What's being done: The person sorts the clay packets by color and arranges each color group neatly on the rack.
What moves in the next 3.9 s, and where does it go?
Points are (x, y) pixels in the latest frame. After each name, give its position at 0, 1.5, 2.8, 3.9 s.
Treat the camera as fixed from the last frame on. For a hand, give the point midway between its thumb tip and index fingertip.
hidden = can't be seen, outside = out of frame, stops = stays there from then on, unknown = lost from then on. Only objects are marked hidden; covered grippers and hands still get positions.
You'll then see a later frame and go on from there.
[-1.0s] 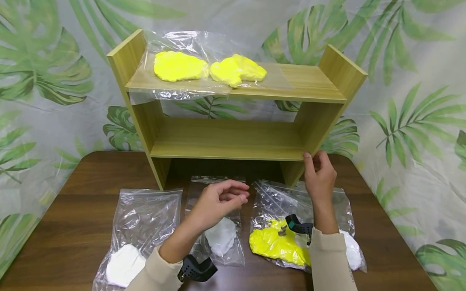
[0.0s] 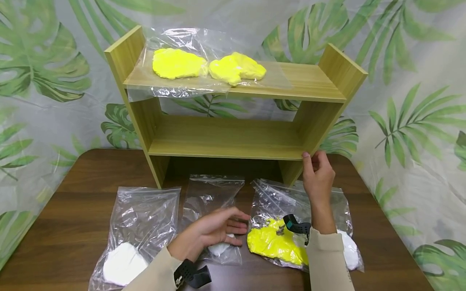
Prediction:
yellow clay in clear zip bag: (275, 236) (276, 237) (255, 226) (248, 205)
left hand: (250, 215) (256, 238) (249, 216) (236, 195)

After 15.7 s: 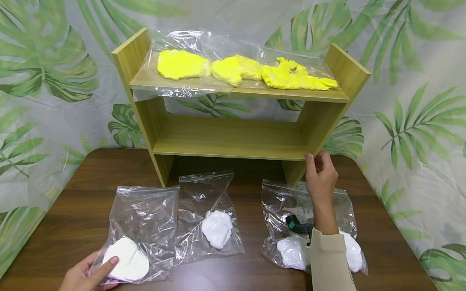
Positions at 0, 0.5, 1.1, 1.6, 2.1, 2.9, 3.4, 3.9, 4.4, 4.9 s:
white clay in clear zip bag: (135, 242) (132, 239) (136, 230) (150, 215) (174, 198) (192, 160) (194, 155) (194, 140) (193, 132) (196, 133)
left hand: (120, 252) (113, 246) (122, 233) (137, 211) (159, 187) (178, 152) (183, 151) (185, 136) (182, 131) (186, 134)

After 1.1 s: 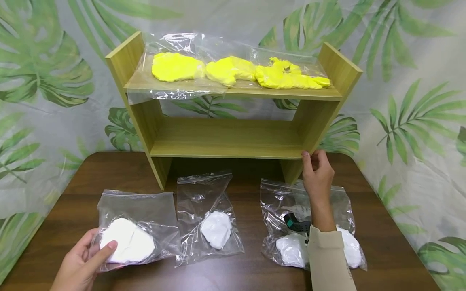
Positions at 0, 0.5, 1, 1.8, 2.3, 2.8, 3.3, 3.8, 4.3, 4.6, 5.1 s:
white clay in clear zip bag: (134, 233) (148, 217) (171, 199) (188, 161) (190, 156) (190, 141) (189, 134) (192, 134) (190, 132) (189, 132) (187, 133)
left hand: (120, 236) (134, 213) (155, 189) (174, 154) (179, 153) (181, 137) (178, 133) (182, 135) (181, 134) (180, 137) (177, 141)

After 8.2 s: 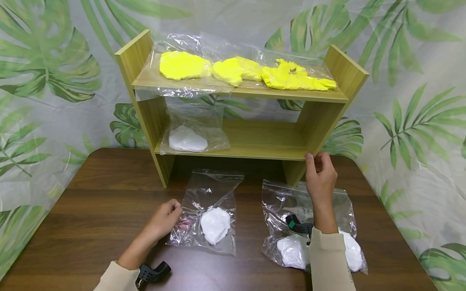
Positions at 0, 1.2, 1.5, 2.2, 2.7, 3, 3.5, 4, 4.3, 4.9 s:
white clay in clear zip bag: (211, 217) (204, 214) (201, 214) (201, 213) (204, 214) (210, 215) (224, 228) (221, 216) (224, 178) (223, 127)
left hand: (185, 211) (192, 216) (192, 213) (198, 209) (201, 211) (205, 212) (217, 224) (213, 214) (216, 178) (217, 120)

